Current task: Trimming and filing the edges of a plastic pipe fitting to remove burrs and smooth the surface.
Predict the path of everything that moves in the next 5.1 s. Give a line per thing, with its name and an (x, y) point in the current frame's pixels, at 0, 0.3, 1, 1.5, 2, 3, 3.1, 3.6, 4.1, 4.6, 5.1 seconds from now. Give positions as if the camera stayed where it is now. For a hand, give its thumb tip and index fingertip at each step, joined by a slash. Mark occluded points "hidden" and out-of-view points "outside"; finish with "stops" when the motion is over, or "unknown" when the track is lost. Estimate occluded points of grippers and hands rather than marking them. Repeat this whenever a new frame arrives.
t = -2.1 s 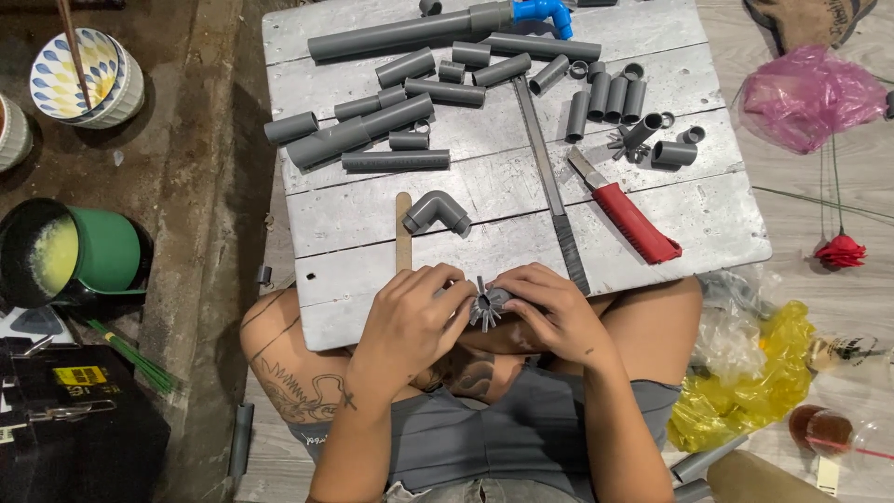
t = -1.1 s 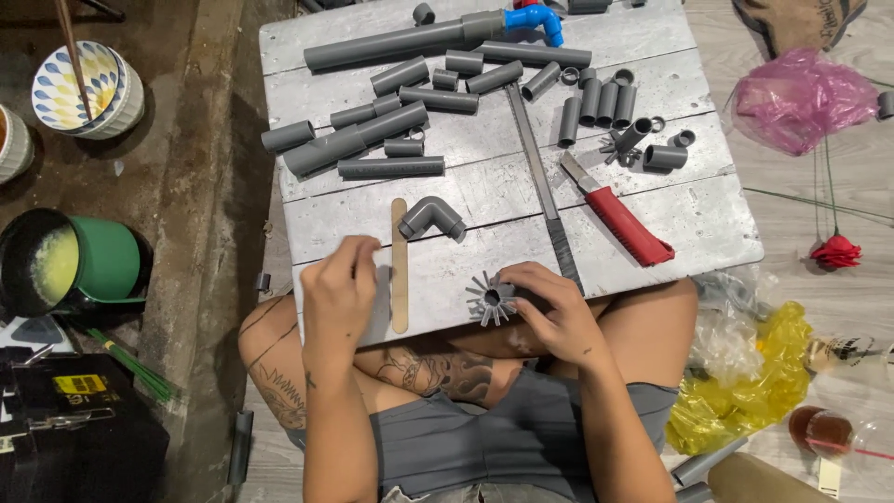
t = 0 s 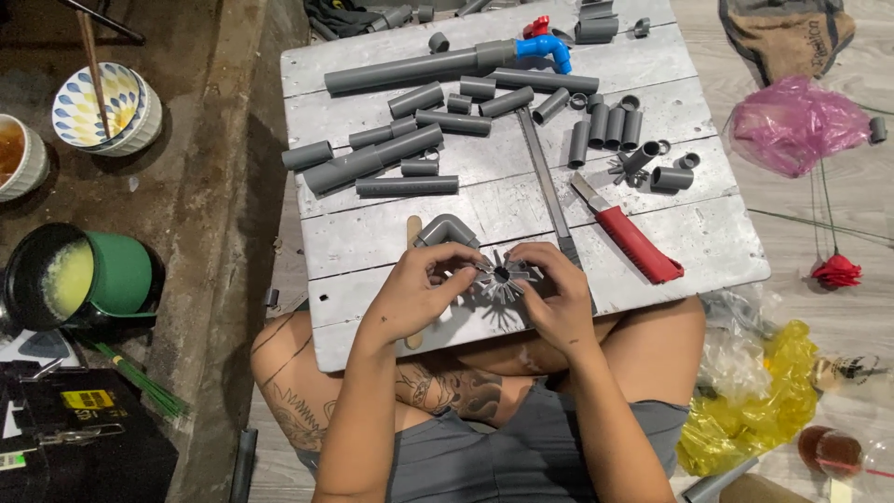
left hand: (468, 274)/(483, 268) (481, 279)/(485, 273) (487, 276)/(488, 270) (500, 266)/(494, 264) (490, 259)/(490, 264) (461, 244)/(475, 257) (482, 260)/(485, 248) (483, 274)/(487, 278) (483, 273)/(483, 272) (484, 272)/(484, 273) (481, 283)/(485, 269)

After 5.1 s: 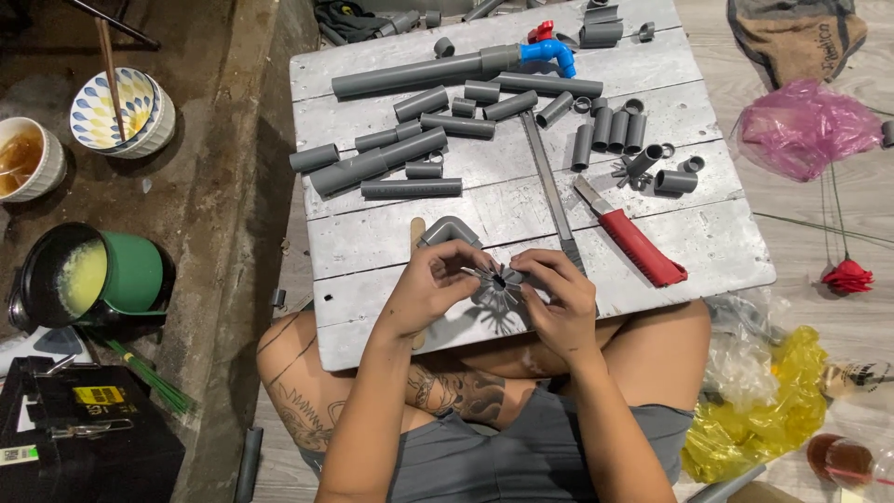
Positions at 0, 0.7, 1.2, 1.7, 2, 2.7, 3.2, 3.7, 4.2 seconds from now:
gray pipe piece with flared petal-like end: (500, 281) (497, 295) (511, 290) (517, 298) stops
red-handled knife: (631, 235) (624, 229) (626, 248) (595, 335) (592, 332) (608, 325) (591, 334) stops
left hand: (482, 282)/(486, 268) (508, 291)/(515, 285) (508, 288)/(519, 277) (506, 299)/(518, 279) (512, 299)/(523, 282) (506, 299)/(518, 280) (504, 303)/(519, 278) stops
right hand: (520, 276)/(514, 266) (612, 252)/(641, 225) (626, 276)/(639, 233) (612, 364)/(598, 304) (610, 362)/(596, 300) (614, 346)/(614, 289) (607, 360)/(595, 299) (601, 346)/(597, 291) (600, 349)/(594, 294)

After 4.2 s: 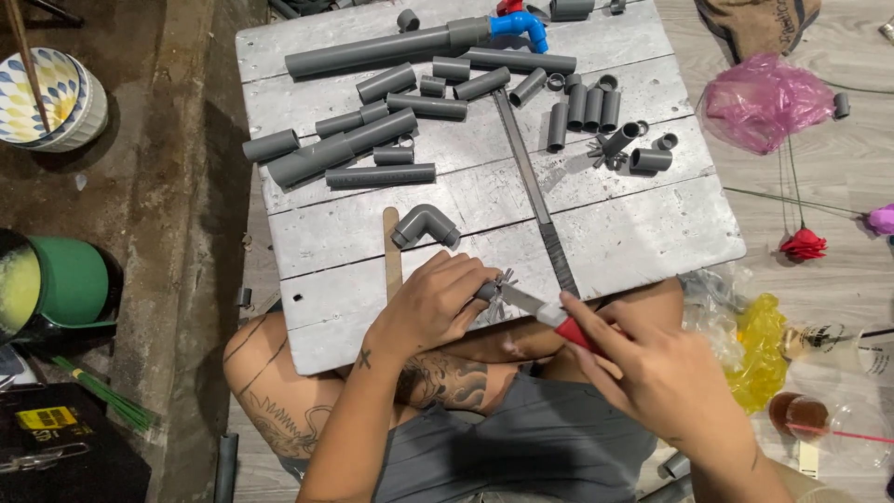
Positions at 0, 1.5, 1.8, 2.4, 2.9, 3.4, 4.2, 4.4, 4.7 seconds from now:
gray pipe piece with flared petal-like end: (493, 291) (492, 306) (496, 308) (490, 311) (496, 314) (491, 312) (492, 319) stops
left hand: (481, 303)/(496, 273) (476, 321)/(497, 289) (480, 324)/(501, 293) (480, 327)/(494, 304) (486, 332)/(503, 312) (481, 330)/(495, 305) (487, 338)/(502, 322) (486, 339)/(498, 319) (485, 341)/(496, 328)
right hand: (576, 342)/(570, 288) (578, 352)/(569, 292) (586, 337)/(580, 285) (583, 360)/(565, 299) (593, 337)/(591, 284) (585, 362)/(565, 301) (587, 355)/(566, 297) (600, 344)/(587, 288) (589, 361)/(566, 303)

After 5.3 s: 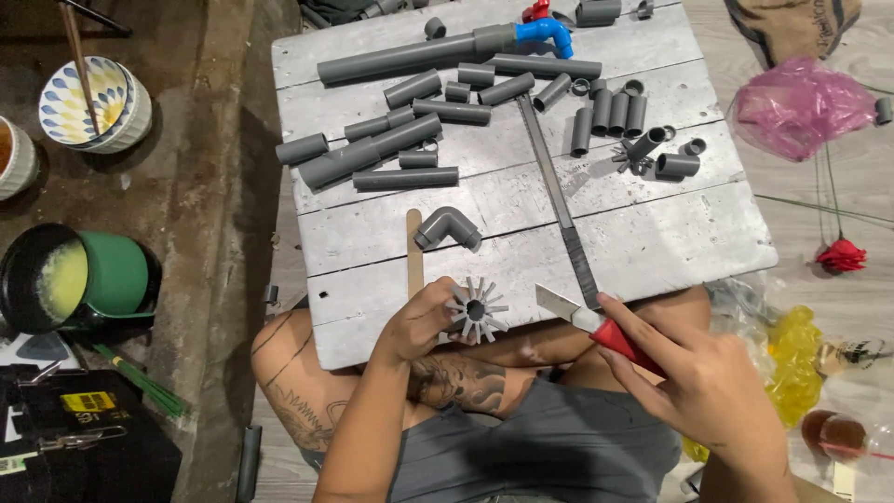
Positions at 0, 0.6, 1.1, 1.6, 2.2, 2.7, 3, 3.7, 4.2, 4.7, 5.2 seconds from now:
gray pipe piece with flared petal-like end: (474, 309) (472, 312) (467, 334) (475, 332) (473, 327) (480, 319) (478, 315) (481, 322) (480, 320) (472, 317) (473, 324)
red-handled knife: (605, 331) (564, 339) (587, 365) (561, 365) (552, 360) (568, 343) (595, 332) (565, 354) (605, 327) (569, 348) (582, 326)
left hand: (453, 308)/(467, 302) (449, 314)/(470, 307) (461, 352)/(470, 333) (474, 359)/(482, 330) (474, 348)/(479, 327) (480, 344)/(489, 322) (478, 340)/(484, 313) (473, 342)/(484, 315) (476, 343)/(481, 319) (469, 331)/(466, 328) (467, 341)/(463, 338)
right hand: (613, 350)/(606, 294) (554, 356)/(558, 297) (586, 388)/(581, 323) (568, 381)/(561, 320) (551, 378)/(554, 317) (572, 351)/(577, 300) (588, 348)/(602, 293) (569, 370)/(563, 310) (601, 341)/(613, 289) (581, 358)/(573, 299) (586, 345)/(591, 281)

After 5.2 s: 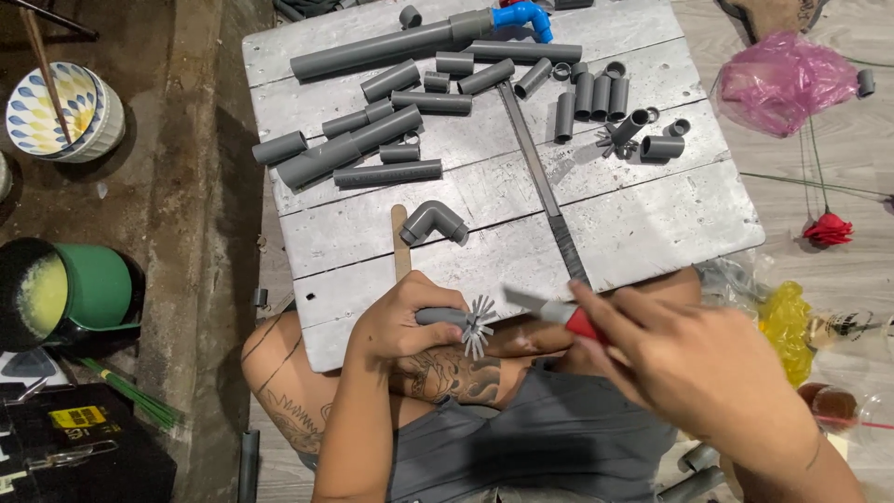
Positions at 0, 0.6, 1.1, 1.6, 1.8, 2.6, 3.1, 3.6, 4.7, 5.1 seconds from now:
gray pipe piece with flared petal-like end: (468, 321) (470, 328) (467, 326) (469, 326) (469, 325) (468, 323) (468, 323) (467, 321) (463, 305) (459, 303)
red-handled knife: (577, 320) (556, 347) (559, 348) (561, 336) (562, 336) (553, 344) (554, 340) (565, 337) (560, 347) (568, 349)
left hand: (462, 339)/(458, 336) (456, 345)/(472, 330) (456, 342)/(464, 334) (459, 343)/(463, 336) (458, 340)/(466, 333) (460, 340)/(468, 333) (460, 342)/(466, 333) (460, 337)/(466, 332) (468, 314)/(465, 301) (443, 320)/(457, 306)
right hand: (582, 339)/(585, 274) (555, 362)/(548, 302) (559, 361)/(552, 304) (559, 351)/(555, 294) (560, 350)/(558, 295) (552, 359)/(547, 303) (555, 353)/(549, 299) (562, 353)/(560, 296) (552, 366)/(555, 304) (562, 370)/(564, 308)

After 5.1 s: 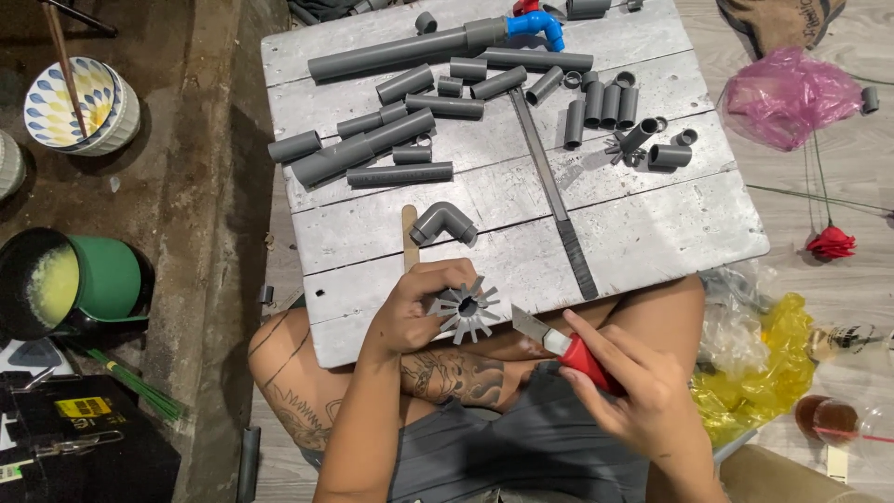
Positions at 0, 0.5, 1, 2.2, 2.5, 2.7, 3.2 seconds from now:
gray pipe piece with flared petal-like end: (467, 305) (474, 315) (475, 324) (481, 323) (483, 322) (493, 329) (503, 323)
red-handled knife: (574, 352) (554, 360) (550, 352) (556, 350) (573, 343) (580, 351) (553, 345)
left hand: (450, 321)/(465, 307) (466, 323)/(464, 332) (467, 330)/(465, 340) (475, 331)/(471, 341) (476, 326)/(468, 342) (482, 329)/(470, 347) (500, 337)/(495, 345)
right hand: (567, 372)/(571, 311) (552, 375)/(550, 314) (548, 372)/(546, 311) (552, 368)/(552, 310) (561, 364)/(570, 303) (547, 365)/(553, 313) (531, 358)/(526, 313)

